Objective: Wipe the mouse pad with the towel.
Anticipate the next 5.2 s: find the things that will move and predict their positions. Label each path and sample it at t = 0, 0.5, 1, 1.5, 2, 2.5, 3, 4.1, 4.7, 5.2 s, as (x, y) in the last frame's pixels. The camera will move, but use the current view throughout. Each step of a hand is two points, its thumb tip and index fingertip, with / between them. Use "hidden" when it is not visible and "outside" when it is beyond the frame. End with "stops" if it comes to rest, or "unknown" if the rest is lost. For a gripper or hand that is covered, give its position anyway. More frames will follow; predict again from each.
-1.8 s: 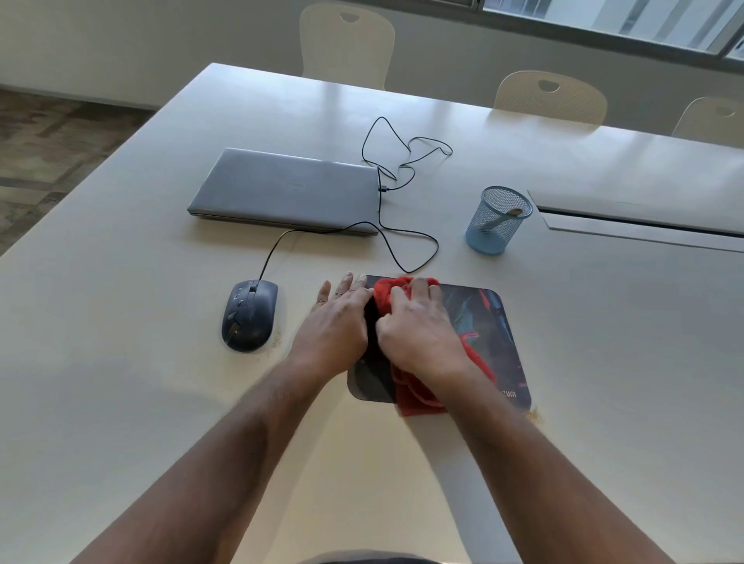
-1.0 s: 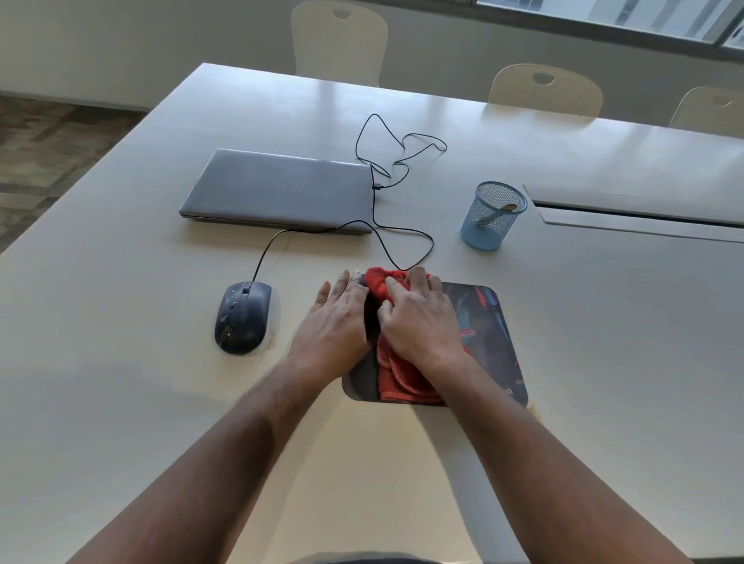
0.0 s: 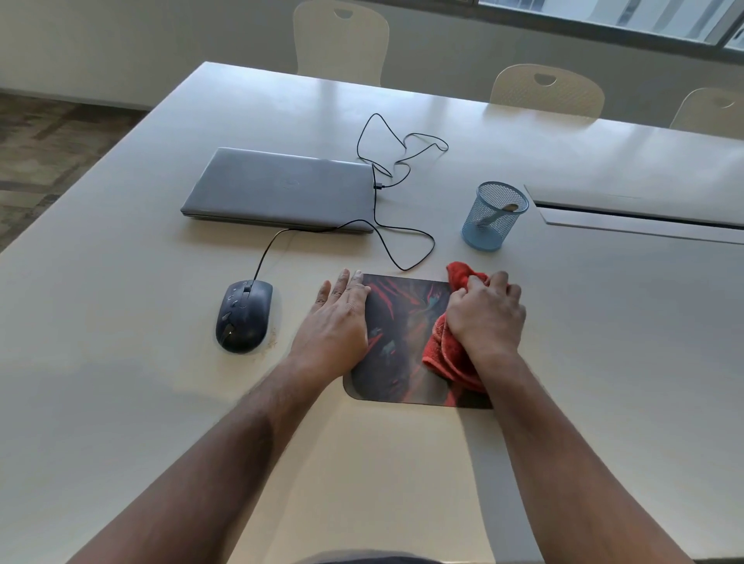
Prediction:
red towel: (457, 331) (437, 346) (413, 374) (454, 359) (454, 375) (435, 362) (468, 380) outside (643, 550) (502, 429)
left hand: (381, 320)/(365, 277) (381, 322)/(365, 278) (381, 317)/(365, 277) (380, 319)/(366, 277) (384, 322)/(365, 280) (378, 315)/(361, 273) (376, 309)/(360, 276) (373, 312)/(364, 276) (386, 335)/(370, 290) (326, 310)/(322, 274)
right hand: (466, 292)/(473, 291) (448, 306)/(457, 300) (397, 337)/(414, 318) (468, 318)/(482, 314) (472, 337)/(477, 327) (440, 325)/(443, 309) (494, 356)/(496, 334) outside (645, 484)/(628, 469) (487, 370)/(473, 363)

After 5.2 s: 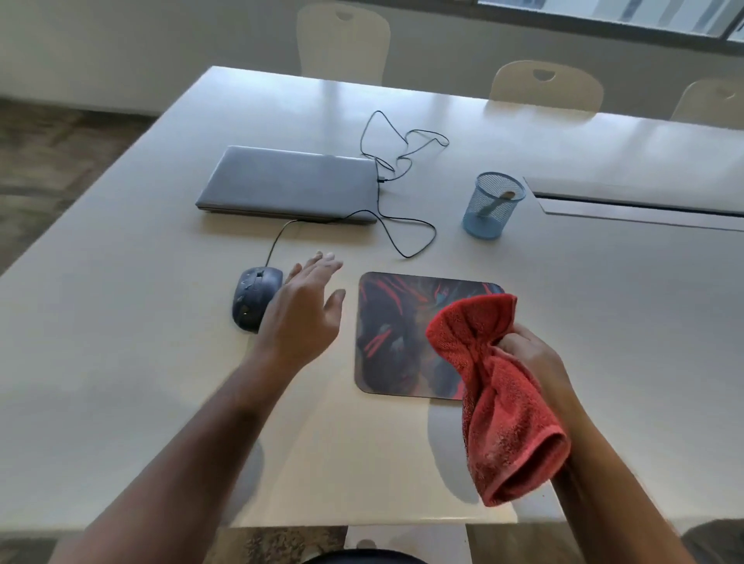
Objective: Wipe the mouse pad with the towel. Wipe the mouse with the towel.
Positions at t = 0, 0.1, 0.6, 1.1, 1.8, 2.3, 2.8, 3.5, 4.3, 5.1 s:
red towel: (500, 398) (461, 369) (322, 284) (298, 299) (296, 306) (304, 341) (317, 294) (325, 335) (321, 343) (310, 312)
black wired mouse: (255, 299) (255, 299) (255, 299) (252, 302) (249, 305) (254, 314) (262, 300) (259, 296) (257, 300) (253, 303)
left hand: (334, 291)/(330, 258) (316, 290)/(301, 252) (280, 336)/(220, 263) (283, 330)/(218, 260) (279, 328)/(232, 261) (273, 333)/(233, 271) (266, 338)/(221, 265) (269, 335)/(234, 261) (267, 333)/(234, 262) (266, 330)/(227, 258)
right hand: (485, 344)/(472, 337) (452, 320)/(435, 312) (291, 247)/(289, 237) (253, 266)/(244, 266) (252, 272)/(248, 276) (262, 317)/(243, 320) (262, 260)/(257, 263) (294, 321)/(265, 318) (277, 299)/(264, 298) (256, 270)/(244, 269)

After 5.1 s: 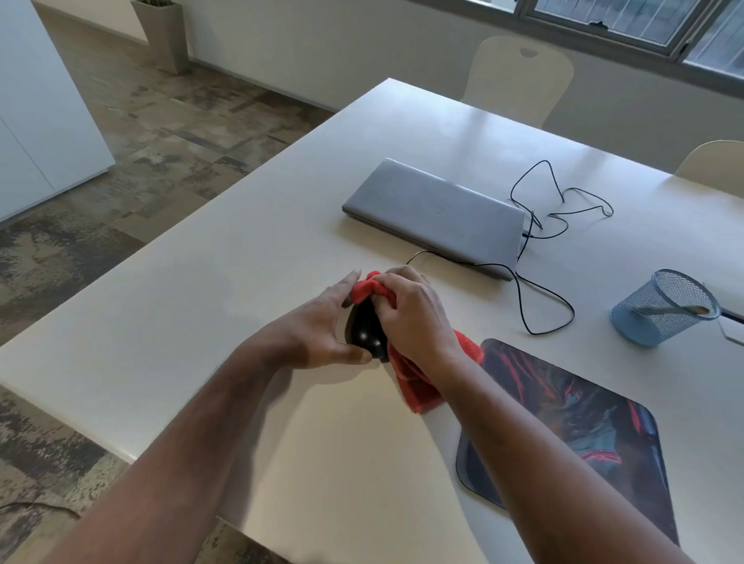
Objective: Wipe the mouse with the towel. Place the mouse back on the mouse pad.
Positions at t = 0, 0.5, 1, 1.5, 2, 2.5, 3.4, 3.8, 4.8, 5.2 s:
red towel: (416, 355) (399, 375) (412, 355) (392, 370) (426, 527) outside outside outside outside outside
dark patterned mouse pad: (564, 436) (564, 436) (564, 436) (564, 436) (564, 436) (564, 436) (564, 436) (564, 436) (559, 465) (552, 455)
black wired mouse: (367, 326) (369, 320) (372, 297) (368, 287) (398, 320) (415, 334) (408, 346) stops
left hand: (370, 358)/(356, 271) (374, 357)/(363, 270) (375, 333)/(361, 251) (371, 321)/(354, 242) (398, 358)/(386, 271) (412, 372)/(407, 283) (401, 383)/(408, 294) (489, 384)/(504, 335) (523, 406)/(519, 390) (507, 376)/(512, 370)
right hand: (380, 293)/(368, 287) (395, 297)/(398, 310) (427, 305)/(436, 296) (387, 334)/(389, 295) (430, 469)/(389, 449) outside outside (697, 435)/(722, 412) (619, 411)/(634, 395) (623, 401)/(633, 393)

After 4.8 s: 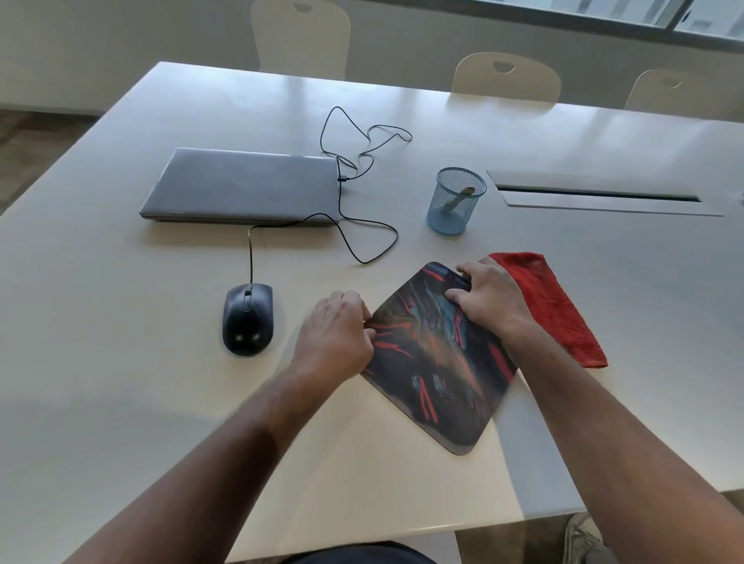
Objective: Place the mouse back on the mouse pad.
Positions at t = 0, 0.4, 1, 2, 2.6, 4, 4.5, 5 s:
dark patterned mouse pad: (436, 355) (427, 350) (401, 308) (396, 289) stops
black wired mouse: (248, 319) (248, 319) (248, 319) (248, 319) (248, 319) (360, 263) (394, 272) (389, 273)
left hand: (373, 323)/(366, 311) (354, 305)/(356, 298) (336, 252)/(345, 247) (343, 246)/(349, 242) (239, 213)/(254, 208) (330, 269)/(324, 252) (345, 275)/(337, 255) (344, 275)/(337, 256)
right hand: (448, 292)/(455, 274) (449, 283)/(455, 273) (451, 264)/(454, 266) (456, 260)/(456, 257) (336, 280)/(344, 281) (343, 278)/(363, 247) (377, 282)/(404, 251) (371, 278)/(401, 251)

